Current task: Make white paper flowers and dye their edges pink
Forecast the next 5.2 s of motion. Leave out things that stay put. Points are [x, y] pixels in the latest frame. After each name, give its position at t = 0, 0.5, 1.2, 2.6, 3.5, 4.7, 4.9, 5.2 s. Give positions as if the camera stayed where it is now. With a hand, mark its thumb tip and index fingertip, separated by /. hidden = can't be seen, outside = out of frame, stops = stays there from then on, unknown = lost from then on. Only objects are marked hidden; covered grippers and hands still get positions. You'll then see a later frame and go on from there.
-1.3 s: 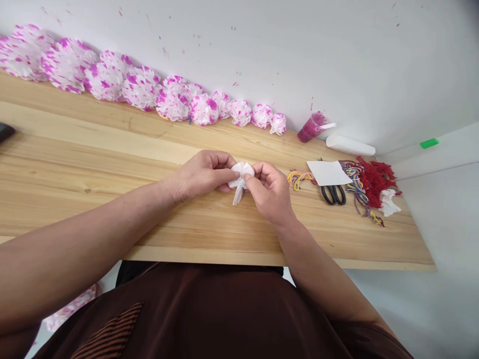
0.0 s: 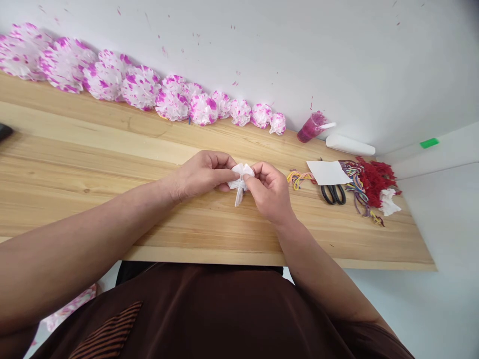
left hand: [244, 177]/[238, 179] [245, 178]/[239, 179] [245, 174]/[236, 177] [244, 176]/[238, 179] [248, 181]/[240, 178] [244, 169]/[239, 178] [245, 172]/[240, 180] [241, 165]/[238, 176]
right hand: [242, 176]/[248, 181] [243, 174]/[248, 180] [240, 176]/[247, 181] [242, 177]/[247, 181] [243, 178]/[247, 181] [249, 163]/[252, 185] [247, 164]/[252, 182] [246, 166]/[253, 182]

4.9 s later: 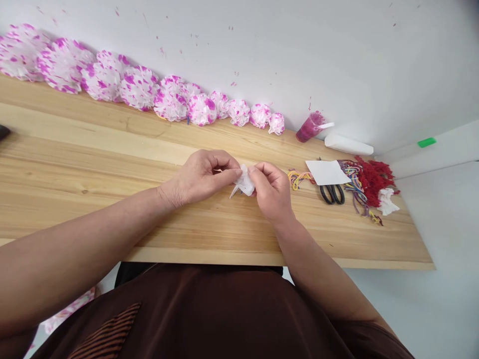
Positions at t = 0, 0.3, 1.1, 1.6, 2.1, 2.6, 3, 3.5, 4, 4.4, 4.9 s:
right hand: [246, 164]/[251, 182] [244, 166]/[252, 182] [241, 176]/[245, 179] [241, 176]/[245, 180] [243, 177]/[248, 181] [242, 177]/[247, 181] [241, 179]/[247, 182] stops

